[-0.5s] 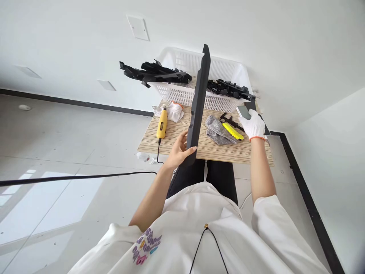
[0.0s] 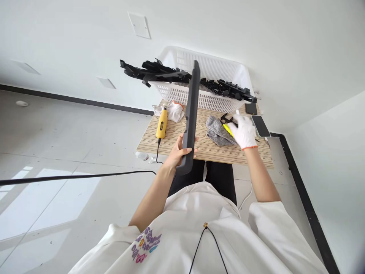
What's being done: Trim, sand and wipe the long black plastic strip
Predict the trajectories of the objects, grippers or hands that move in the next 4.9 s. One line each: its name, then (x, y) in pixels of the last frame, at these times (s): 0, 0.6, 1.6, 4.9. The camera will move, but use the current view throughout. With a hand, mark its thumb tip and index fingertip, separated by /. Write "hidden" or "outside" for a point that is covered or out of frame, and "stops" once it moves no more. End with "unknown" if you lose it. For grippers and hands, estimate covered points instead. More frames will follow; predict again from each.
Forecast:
long black plastic strip: (192, 114) (195, 118) (197, 105) (199, 117)
gray wiping cloth: (218, 131) (222, 127) (185, 127) hidden
left hand: (194, 148)/(188, 137) (197, 147)/(192, 140) (195, 151)/(195, 150) (194, 144)/(189, 146)
right hand: (229, 124)/(233, 117) (235, 111)/(236, 120) (180, 147)/(183, 135) unknown

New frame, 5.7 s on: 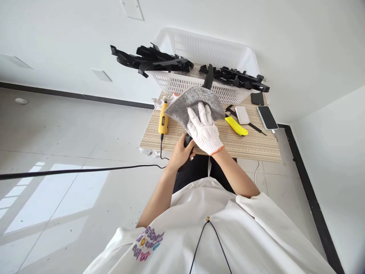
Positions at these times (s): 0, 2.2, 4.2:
long black plastic strip: (208, 82) (188, 98) (187, 100)
gray wiping cloth: (194, 105) (189, 103) (191, 119)
right hand: (192, 124)/(189, 109) (189, 117)/(187, 106) (190, 124)/(191, 119)

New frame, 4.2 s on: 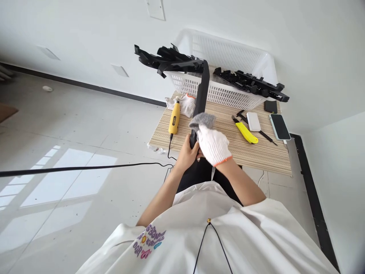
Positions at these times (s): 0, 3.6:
gray wiping cloth: (202, 122) (207, 108)
right hand: (201, 127)/(202, 122) (202, 121)/(205, 114)

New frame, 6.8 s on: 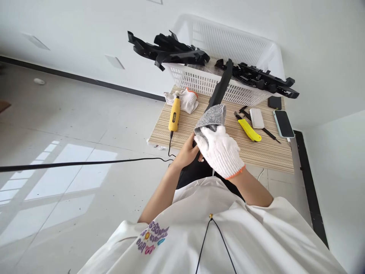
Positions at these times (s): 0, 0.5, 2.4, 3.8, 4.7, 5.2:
long black plastic strip: (214, 101) (211, 96) (216, 112) (234, 150) (241, 142) (246, 141)
gray wiping cloth: (212, 119) (217, 106) (230, 120) (246, 145) (266, 147) (266, 146)
left hand: (205, 143)/(202, 142) (206, 141)/(200, 142) (264, 132)/(271, 115) (226, 153)/(226, 140) (230, 143)/(231, 137) (273, 127)/(283, 127)
right hand: (198, 137)/(203, 131) (200, 129)/(206, 118) (227, 129)/(230, 121) (253, 157)/(249, 151) (251, 154)/(252, 149) (252, 152)/(252, 149)

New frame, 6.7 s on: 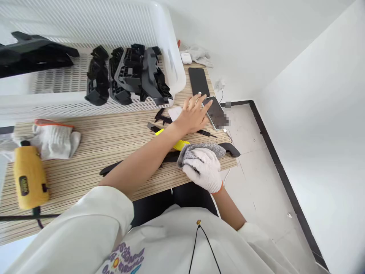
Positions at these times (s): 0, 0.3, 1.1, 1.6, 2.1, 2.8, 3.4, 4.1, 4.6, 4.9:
long black plastic strip: (172, 157) (172, 157) (172, 157) (170, 158) (164, 160) (160, 161) (158, 162) (166, 164) stops
gray wiping cloth: (200, 151) (200, 151) (202, 153) (202, 153) (183, 155) (193, 154) (217, 153) stops
yellow utility knife: (173, 141) (173, 141) (173, 141) (173, 141) (164, 140) stops
left hand: (206, 117)/(212, 102) (203, 115)/(207, 98) (156, 159)/(159, 142) (146, 165)/(153, 150) (145, 164)/(153, 153) (145, 164)/(154, 154) (144, 164)/(153, 154) (204, 118)/(211, 106) stops
right hand: (184, 166)/(185, 161) (185, 164)/(185, 161) (188, 161)/(188, 158) (193, 159)/(191, 158) (171, 169)/(169, 158) (181, 165)/(183, 149) (205, 155)/(211, 141) (199, 156)/(203, 143) stops

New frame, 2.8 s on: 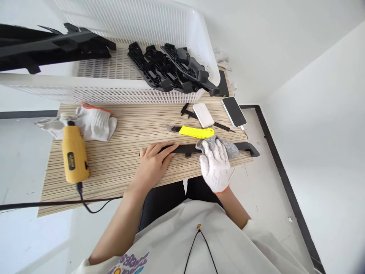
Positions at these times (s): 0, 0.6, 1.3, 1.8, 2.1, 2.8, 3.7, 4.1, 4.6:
long black plastic strip: (194, 148) (196, 148) (214, 147) stops
gray wiping cloth: (217, 147) (238, 147) stops
left hand: (174, 153)/(180, 145) (173, 152)/(180, 144) (224, 116)/(231, 106) (222, 116)/(230, 106) (222, 115)/(232, 106) (221, 113)/(233, 98) (223, 128)/(224, 118) stops
right hand: (205, 156)/(208, 141) (226, 149)/(233, 137) (221, 149)/(225, 138) stops

